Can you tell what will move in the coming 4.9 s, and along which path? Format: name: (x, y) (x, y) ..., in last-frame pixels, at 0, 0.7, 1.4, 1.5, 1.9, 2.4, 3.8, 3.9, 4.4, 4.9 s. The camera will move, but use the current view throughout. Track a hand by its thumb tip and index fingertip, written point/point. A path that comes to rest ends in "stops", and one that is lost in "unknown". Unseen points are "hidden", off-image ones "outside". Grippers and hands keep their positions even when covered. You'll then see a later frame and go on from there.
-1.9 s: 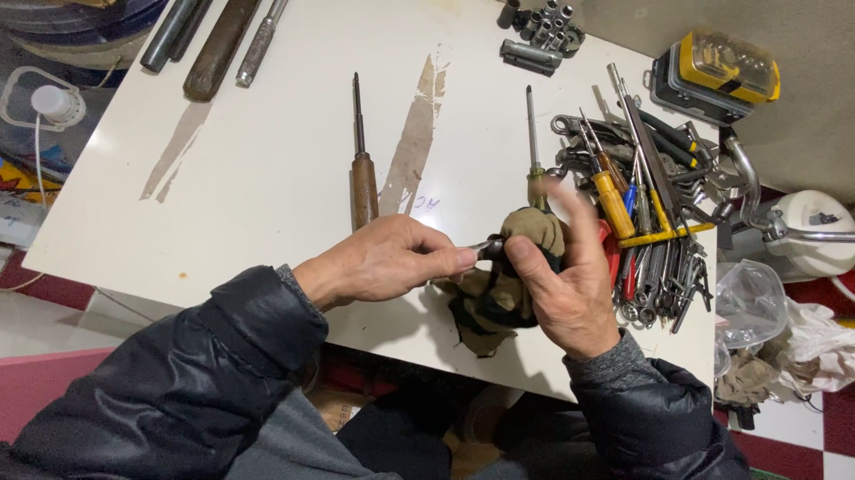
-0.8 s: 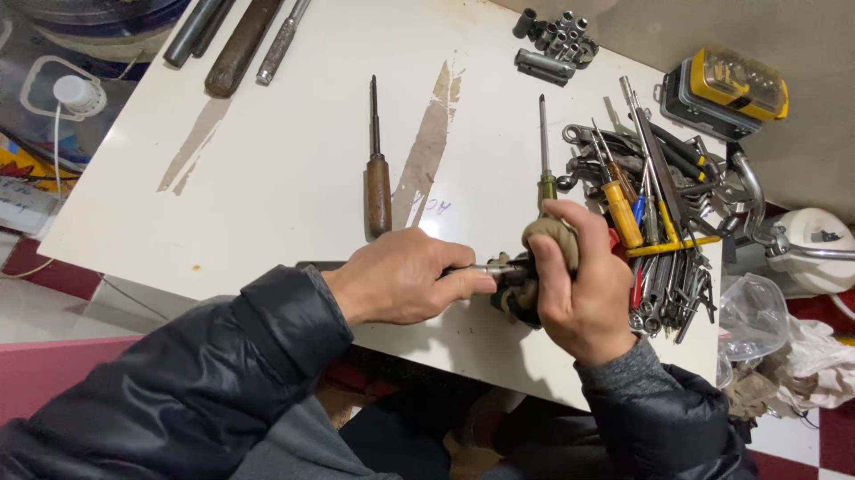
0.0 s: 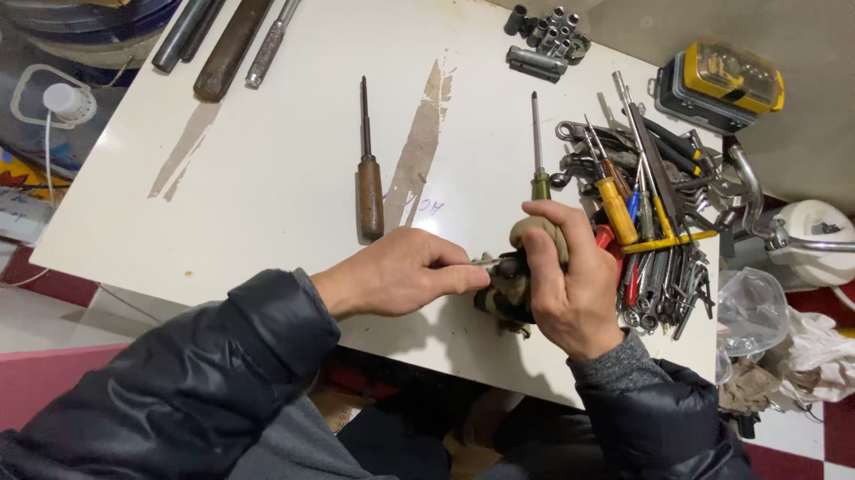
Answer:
metal breaker bar with swivel head: (434, 273) (448, 280) (435, 263) (435, 263) (423, 258) (409, 265) (403, 264) (403, 263) (403, 259) (410, 258)
tan and black striped cloth: (521, 273) (528, 268) (512, 289) (514, 289) (514, 275) (510, 285) stops
left hand: (483, 276)/(458, 297) (490, 275)/(478, 306) (483, 260)/(470, 282) (488, 262)/(473, 282) (475, 257)/(461, 273) (481, 266)/(460, 264) (471, 265)/(460, 269) stops
right hand: (535, 227)/(529, 203) (550, 237)/(544, 206) (539, 233)/(531, 211) (541, 226)/(529, 219) (559, 220)/(548, 201) (526, 224)/(521, 207) (529, 228)/(522, 216) (540, 217)/(530, 211) (524, 247)/(521, 216) (526, 253)/(529, 225)

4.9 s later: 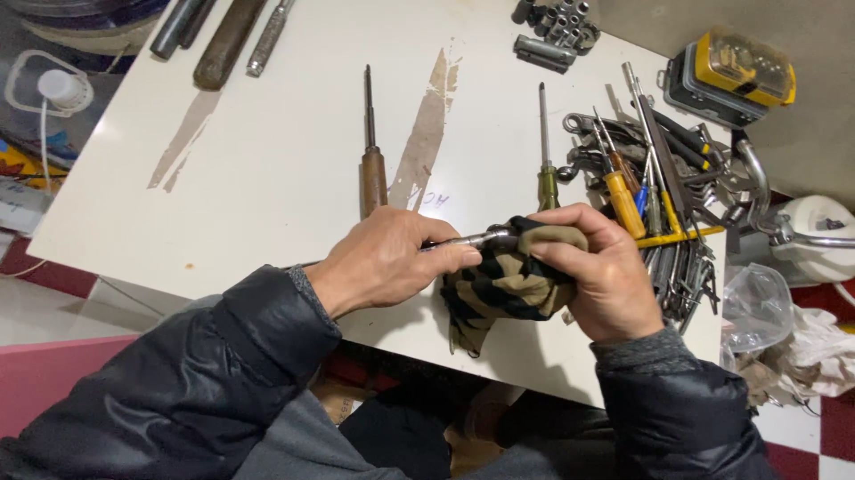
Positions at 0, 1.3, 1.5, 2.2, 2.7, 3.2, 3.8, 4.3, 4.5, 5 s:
metal breaker bar with swivel head: (412, 251) (396, 241) (394, 240) (403, 244) (400, 240) (407, 239) (401, 239) (403, 241) (399, 238) (405, 246)
tan and black striped cloth: (508, 277) (511, 278) (509, 284) (524, 261) (503, 267) (506, 268) (499, 265) (505, 277) (501, 270) (494, 283)
left hand: (472, 253)/(463, 263) (470, 255)/(452, 247) (472, 261)/(459, 244) (455, 252)/(455, 249) (463, 243)/(460, 229) (469, 246)/(466, 226) (465, 244)/(468, 223) (473, 253)/(477, 225) (465, 249)/(469, 225) (468, 258)/(469, 236)
right hand: (530, 247)/(533, 218) (540, 232)/(542, 206) (529, 250)/(528, 221) (569, 216)/(564, 192) (549, 219)/(542, 202) (558, 216)/(551, 205) (548, 223)/(544, 200) (552, 213)/(550, 204) (535, 239)/(533, 214) (524, 228)/(508, 215)

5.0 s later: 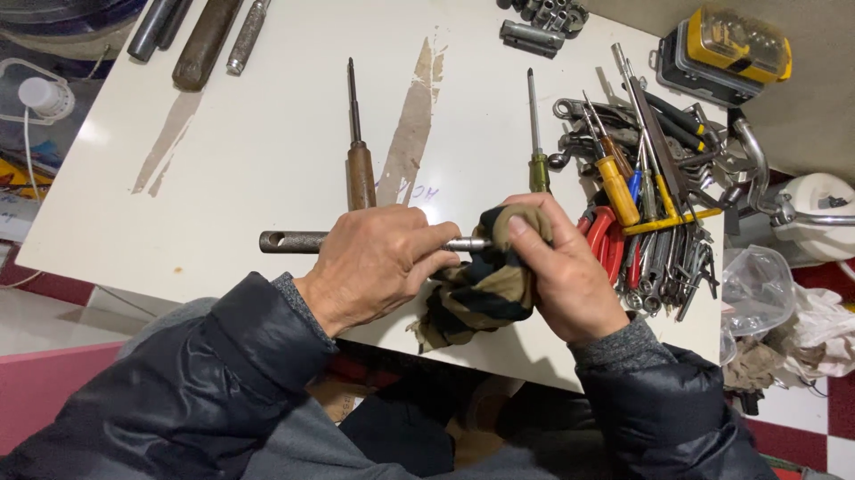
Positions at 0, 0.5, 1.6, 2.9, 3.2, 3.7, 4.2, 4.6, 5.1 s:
metal breaker bar with swivel head: (394, 244) (414, 264) (433, 191) (463, 256) (462, 247) (479, 240) (477, 239) (460, 207) (457, 212)
tan and black striped cloth: (486, 277) (492, 284) (483, 264) (544, 220) (533, 223) (571, 199) (545, 187) (508, 208) (503, 216)
left hand: (458, 253)/(459, 230) (465, 272)/(448, 272) (426, 200)/(411, 238) (457, 255)/(427, 296) (460, 241)/(432, 289) (472, 235)/(450, 286) (483, 239)/(464, 284) (509, 240)/(474, 254) (502, 252)/(485, 233)
right hand: (514, 220)/(499, 208) (496, 259)/(490, 235) (509, 283)/(504, 251) (537, 181)/(553, 188) (532, 235)/(541, 178) (649, 154)/(591, 123) (588, 171)/(565, 148) (549, 203)/(519, 189) (530, 202)/(511, 204)

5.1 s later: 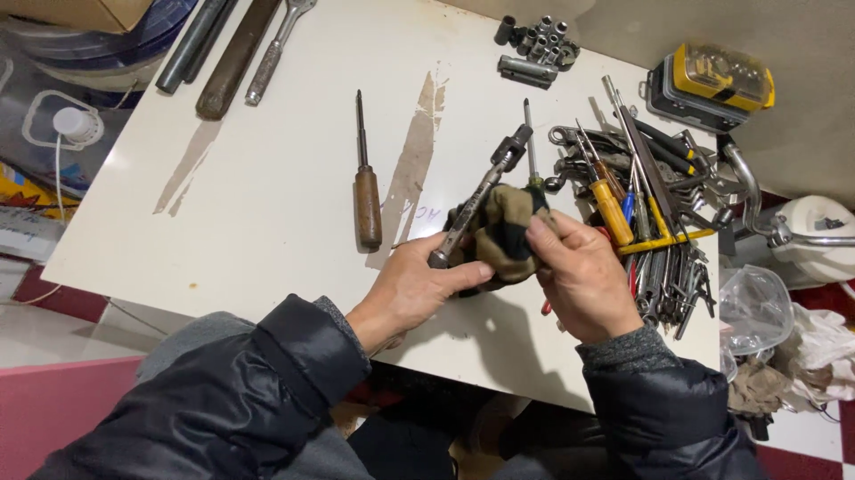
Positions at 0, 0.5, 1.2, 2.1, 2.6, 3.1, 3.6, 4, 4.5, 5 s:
metal breaker bar with swivel head: (457, 229) (443, 206) (478, 248) (473, 273) (498, 275) (486, 275) (478, 276) (495, 280) (494, 270) (473, 276)
tan and black striped cloth: (500, 233) (478, 256) (519, 199) (516, 220) (537, 197) (519, 206) (553, 197) (555, 195) (530, 209) (530, 211)
left hand: (499, 268)/(483, 250) (479, 246)/(461, 237) (477, 259)/(462, 292) (488, 288)/(459, 292) (506, 287)/(485, 320) (501, 268)/(494, 304) (498, 283)/(476, 301) (489, 263)/(484, 320) (485, 258)/(485, 309) (490, 275)/(462, 302)
right hand: (525, 220)/(508, 222) (475, 294)/(492, 227) (563, 201)/(544, 184) (538, 188)/(552, 176) (589, 159)/(578, 146) (573, 166)/(552, 153) (597, 168)/(581, 159) (631, 170)/(586, 139) (592, 178)/(562, 168) (577, 197)/(564, 191)

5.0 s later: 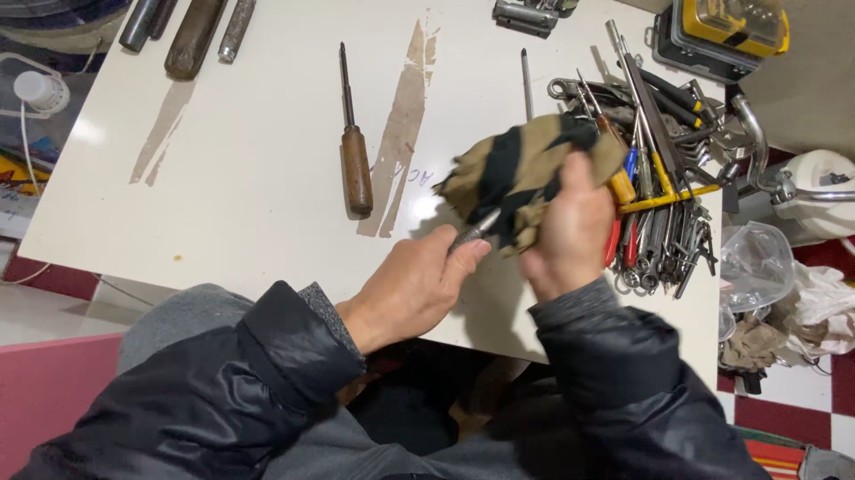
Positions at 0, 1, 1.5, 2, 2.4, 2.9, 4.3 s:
metal breaker bar with swivel head: (465, 243) (462, 241) (452, 255) (484, 245) (489, 244) (471, 236) (469, 238)
tan and black striped cloth: (524, 173) (528, 179) (477, 192) (550, 167) (568, 169) (543, 178) (525, 171)
left hand: (482, 241)/(454, 270) (472, 253)/(438, 270) (470, 213)/(469, 265) (481, 236)/(480, 285) (483, 242)/(485, 281) (474, 236)/(485, 258) (473, 237)/(479, 265)
right hand: (573, 157)/(559, 152) (561, 142)/(559, 134) (513, 160)/(494, 157) (561, 144)/(578, 116) (600, 125)/(590, 115) (579, 139)/(577, 117) (518, 183)/(521, 156)

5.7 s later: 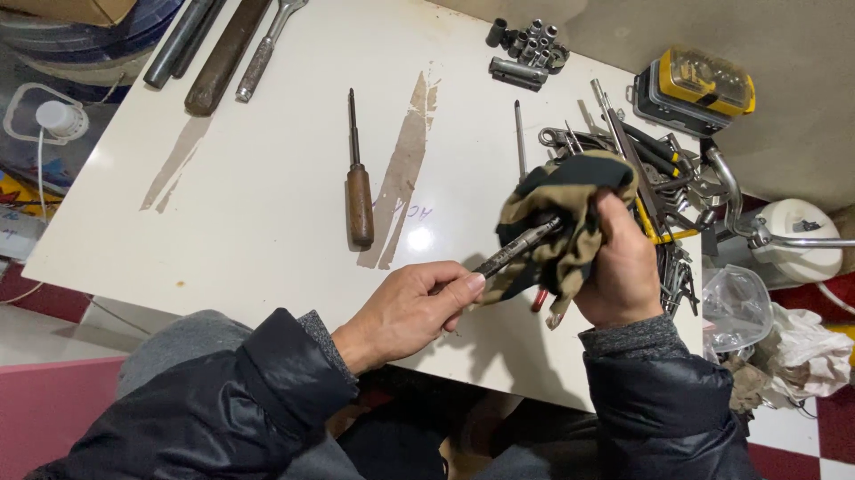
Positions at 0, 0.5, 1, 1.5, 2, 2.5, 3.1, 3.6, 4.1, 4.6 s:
metal breaker bar with swivel head: (481, 272) (486, 279) (463, 273) (457, 273) (450, 281) (441, 282) (445, 275) (454, 274) (438, 273) (441, 272)
tan and black striped cloth: (558, 220) (558, 230) (528, 239) (534, 237) (527, 242) (514, 243) (522, 232) (534, 237) (509, 240) (515, 236)
left hand: (478, 277)/(477, 307) (492, 285)/(485, 302) (469, 279)/(457, 288) (466, 278)/(455, 271) (465, 283)/(456, 277) (459, 283)/(451, 281) (466, 276)/(462, 279) (465, 277)/(459, 287) (457, 273)/(447, 290) (459, 271)/(447, 291)
right hand: (580, 193)/(539, 194) (557, 207)/(546, 195) (532, 245)/(532, 191) (530, 233)/(533, 196) (522, 250)/(529, 200) (490, 242)/(509, 197) (510, 246)/(534, 187) (542, 214)/(537, 204) (518, 246)/(525, 221) (515, 232)/(523, 212)

